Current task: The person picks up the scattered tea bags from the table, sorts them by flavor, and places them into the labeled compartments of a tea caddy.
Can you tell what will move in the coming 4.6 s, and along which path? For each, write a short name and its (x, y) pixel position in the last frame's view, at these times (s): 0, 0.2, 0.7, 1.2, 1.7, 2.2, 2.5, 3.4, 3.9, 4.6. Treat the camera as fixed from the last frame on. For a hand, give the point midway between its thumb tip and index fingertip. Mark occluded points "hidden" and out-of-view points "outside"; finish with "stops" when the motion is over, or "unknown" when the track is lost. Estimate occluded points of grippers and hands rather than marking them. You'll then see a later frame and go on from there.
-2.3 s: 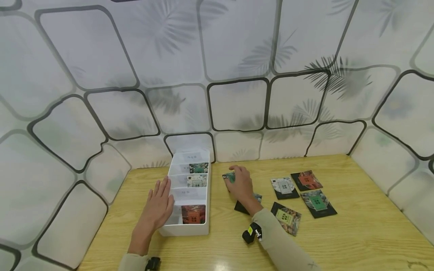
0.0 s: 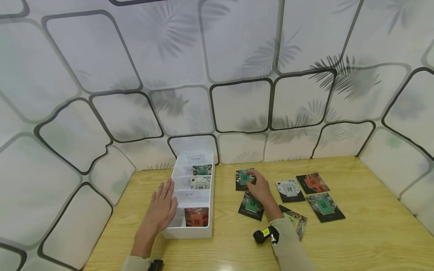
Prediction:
green tea bag: (245, 179) (246, 180) (246, 179) (246, 178) (246, 177) (245, 178) (245, 177) (242, 172) (237, 167) (227, 159)
right hand: (246, 176) (247, 177) (249, 176) (250, 176) (249, 176) (249, 175) (249, 174) (247, 169) (239, 163) (230, 154)

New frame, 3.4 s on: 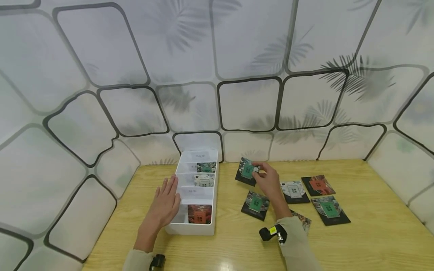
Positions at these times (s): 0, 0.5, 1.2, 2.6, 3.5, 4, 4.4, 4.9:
green tea bag: (247, 171) (241, 166) (232, 157) (205, 158) (205, 167) stops
right hand: (252, 168) (244, 162) (235, 153) (209, 153) (209, 160) (215, 163) (222, 169) (233, 178)

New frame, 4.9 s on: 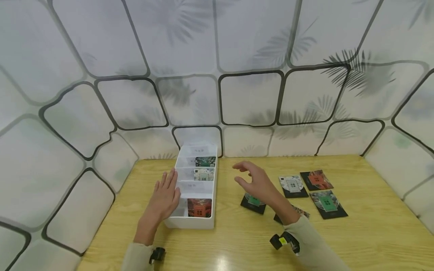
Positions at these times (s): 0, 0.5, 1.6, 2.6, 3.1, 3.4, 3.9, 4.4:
white tea bag: (293, 186) (293, 186) (293, 186) (293, 185) (293, 187) (293, 187) (290, 187) (284, 181)
right hand: (233, 173) (248, 178) (275, 175) (287, 181) (289, 184) (289, 184) (288, 178) (285, 175)

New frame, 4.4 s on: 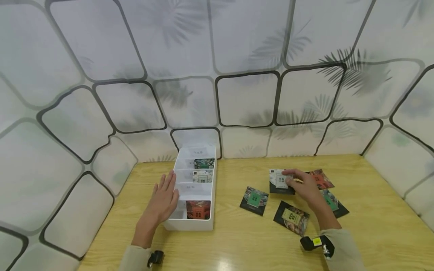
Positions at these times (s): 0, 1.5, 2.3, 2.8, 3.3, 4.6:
white tea bag: (281, 181) (256, 170) (229, 164) (214, 158) (203, 161) (200, 173)
right hand: (284, 175) (260, 167) (234, 159) (219, 153) (208, 156) (204, 168)

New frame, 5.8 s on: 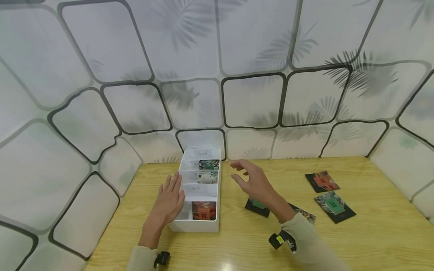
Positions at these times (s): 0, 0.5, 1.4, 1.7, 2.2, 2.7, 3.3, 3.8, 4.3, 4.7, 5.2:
green tea bag: (334, 206) (334, 206) (334, 206) (334, 206) (334, 206) (333, 204) (332, 205) (335, 206) (337, 204) (333, 194) (332, 182)
right hand: (230, 170) (249, 175) (287, 185) (301, 191) (317, 192) (326, 197) (327, 202) (330, 203) (332, 200) (330, 192) (325, 182)

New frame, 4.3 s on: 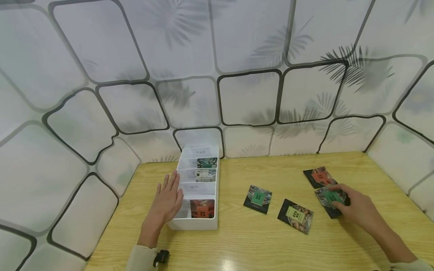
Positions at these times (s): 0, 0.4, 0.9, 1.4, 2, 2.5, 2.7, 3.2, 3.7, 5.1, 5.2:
green tea bag: (332, 200) (328, 191) (326, 178) (319, 167) (313, 160) (299, 156) (294, 153) (281, 150) (271, 152) (236, 160) (231, 161)
right hand: (329, 196) (327, 188) (322, 178) (317, 166) (309, 158) (294, 153) (289, 150) (277, 149) (266, 151) (239, 159) (235, 161)

